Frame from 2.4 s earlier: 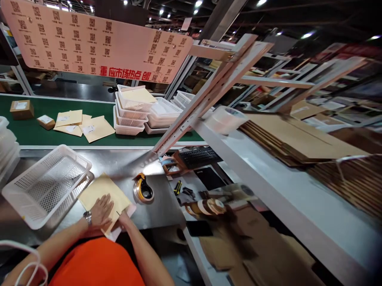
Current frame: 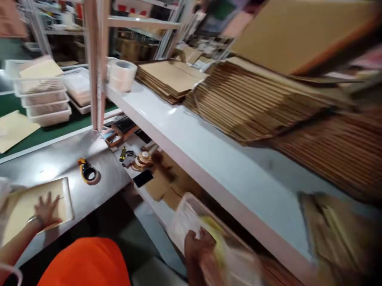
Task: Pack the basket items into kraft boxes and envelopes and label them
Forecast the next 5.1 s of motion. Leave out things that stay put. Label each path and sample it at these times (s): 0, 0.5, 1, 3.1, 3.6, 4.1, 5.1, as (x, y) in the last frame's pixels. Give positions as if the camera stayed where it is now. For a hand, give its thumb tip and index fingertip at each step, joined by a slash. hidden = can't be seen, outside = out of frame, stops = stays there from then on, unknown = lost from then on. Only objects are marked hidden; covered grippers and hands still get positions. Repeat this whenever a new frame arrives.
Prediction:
yellow kraft envelope: (37, 210) (40, 212) (40, 213) (42, 196) stops
white shipping label: hidden hidden hidden outside (31, 226) (41, 234) (41, 228)
left hand: (60, 221)/(57, 197) (63, 225)/(62, 196) (60, 232)/(63, 209) outside (49, 223)/(54, 221) unknown

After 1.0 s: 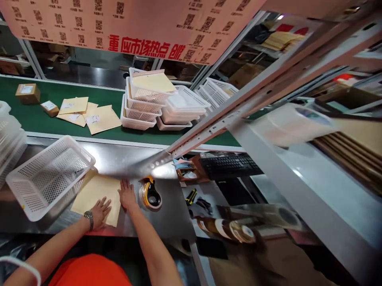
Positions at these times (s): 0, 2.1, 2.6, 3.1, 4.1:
yellow kraft envelope: (98, 199) (107, 187) stops
white shipping label: hidden (81, 210) (112, 226) (122, 246) (119, 235)
left hand: (104, 227)/(111, 207) (81, 202)/(80, 201) (120, 231)/(117, 226) unknown
right hand: (120, 190)/(121, 181) (93, 203)/(97, 199) (120, 234)/(117, 229) (133, 260)/(126, 247) (128, 252)/(122, 242)

